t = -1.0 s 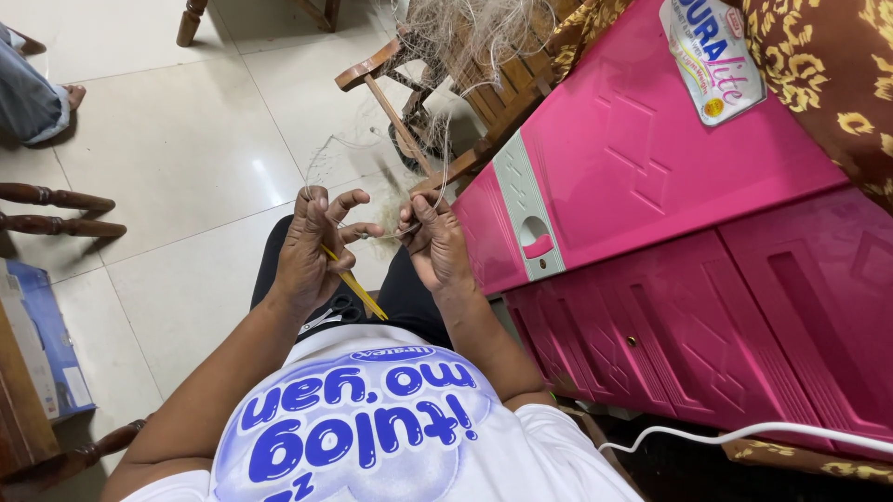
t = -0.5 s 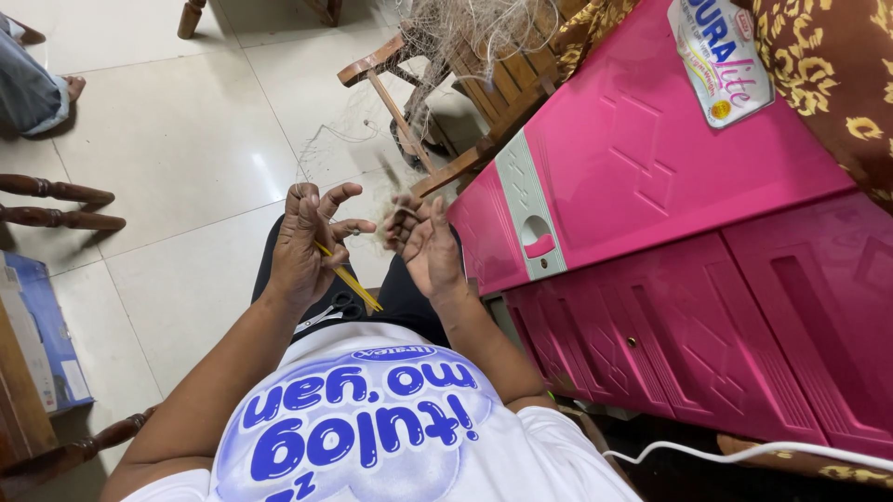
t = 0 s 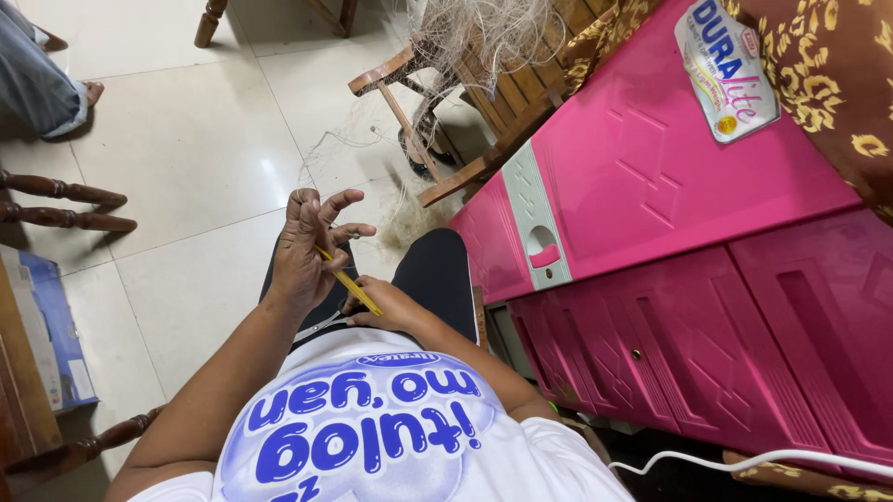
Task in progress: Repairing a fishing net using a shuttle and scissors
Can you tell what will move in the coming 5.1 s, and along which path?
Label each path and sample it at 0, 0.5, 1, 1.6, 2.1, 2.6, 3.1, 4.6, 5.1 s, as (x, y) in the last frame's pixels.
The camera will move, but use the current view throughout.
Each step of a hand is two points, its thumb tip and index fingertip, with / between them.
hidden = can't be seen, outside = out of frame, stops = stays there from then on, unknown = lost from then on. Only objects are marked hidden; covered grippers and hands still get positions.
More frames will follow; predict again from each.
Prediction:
yellow netting shuttle: (349, 283) (332, 275) (318, 269) (314, 264) (318, 264) (331, 264) stops
black-handled metal scissors: (329, 322) (334, 323) (354, 280) (407, 250) (394, 244) (384, 244) (382, 242) (375, 241) (379, 235)
thin fishing net strand: (321, 138) (299, 129) (283, 121) (277, 115) (284, 120) (306, 131) (307, 132) (290, 122) (298, 125)
left hand: (306, 201)/(314, 208) (280, 196)/(289, 201) (253, 186)/(265, 193) (250, 185)/(260, 193) (261, 188)/(271, 193) (302, 199)/(309, 204) (304, 197)/(311, 204) (270, 188)/(281, 193) (279, 192)/(290, 197)
right hand: (345, 323)/(344, 309) (349, 326)/(348, 312) (374, 299)/(374, 288) (402, 283)/(404, 271) (397, 285)/(402, 298) (382, 279)/(379, 308) (382, 276)/(377, 309) (367, 282)/(381, 302) (377, 269)/(378, 296)

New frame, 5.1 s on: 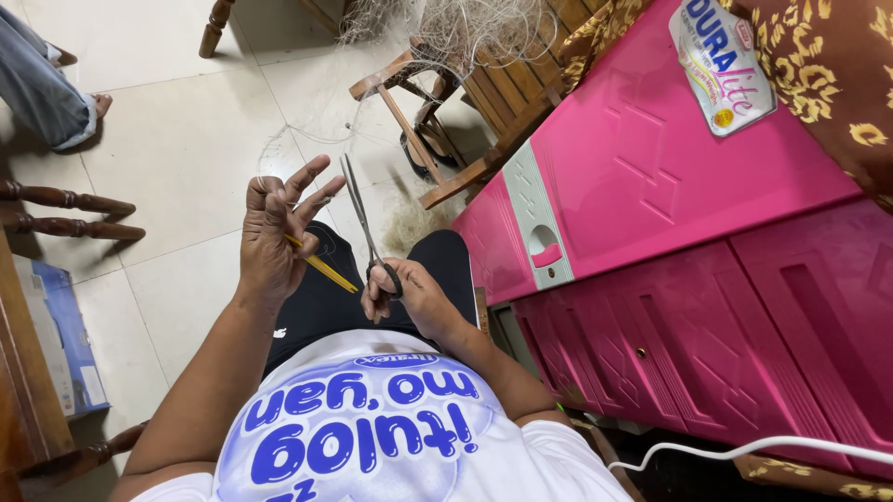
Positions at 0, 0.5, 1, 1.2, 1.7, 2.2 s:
thin fishing net strand: (286, 127) (295, 133) (301, 136) (302, 137) (301, 135) (276, 114)
left hand: (269, 194)/(280, 199) (286, 198)/(296, 205) (297, 201)/(307, 207) (297, 202)/(307, 207) (294, 200)/(305, 207) (250, 182)/(261, 190)
right hand: (369, 269)/(371, 296) (361, 268)/(363, 298) (360, 258)/(360, 293) (359, 260)/(360, 294) (357, 263)/(363, 295) (398, 285)/(420, 279)

